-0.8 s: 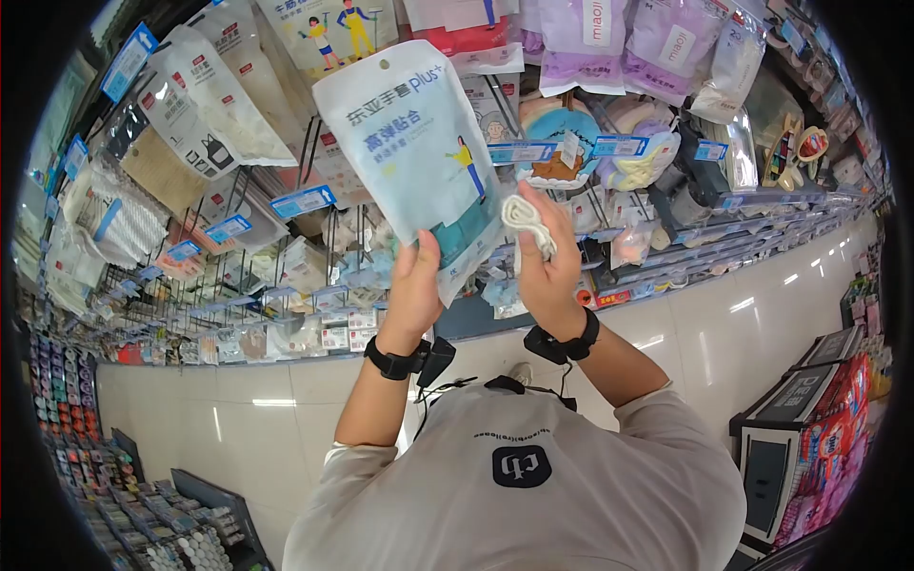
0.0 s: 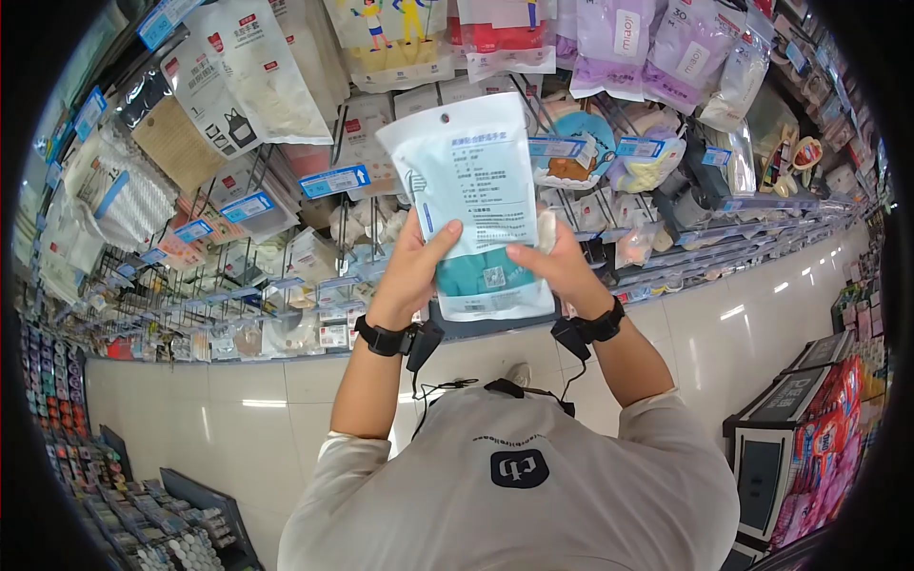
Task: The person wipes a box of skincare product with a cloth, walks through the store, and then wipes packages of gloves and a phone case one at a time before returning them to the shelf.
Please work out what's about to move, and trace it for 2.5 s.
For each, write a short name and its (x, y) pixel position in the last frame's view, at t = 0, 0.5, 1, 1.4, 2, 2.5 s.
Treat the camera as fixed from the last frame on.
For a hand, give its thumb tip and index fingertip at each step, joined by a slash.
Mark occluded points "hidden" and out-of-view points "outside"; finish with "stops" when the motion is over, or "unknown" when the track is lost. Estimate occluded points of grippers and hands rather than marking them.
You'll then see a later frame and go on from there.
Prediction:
white and teal glove package: (476, 208) (490, 231) (454, 259) (465, 260) (447, 259) (460, 253)
white cloth: (546, 231) (459, 198) (445, 230) (421, 268) (430, 283) (465, 262)
left hand: (458, 225)/(448, 193) (476, 264)/(460, 221) (443, 278)/(425, 232) (450, 289)/(436, 244) (440, 284)/(431, 251) (456, 281)/(445, 246)
right hand: (511, 247)/(509, 209) (480, 233)/(461, 208) (459, 248)/(446, 216) (460, 260)/(441, 237) (462, 284)/(436, 260) (481, 282)/(455, 264)

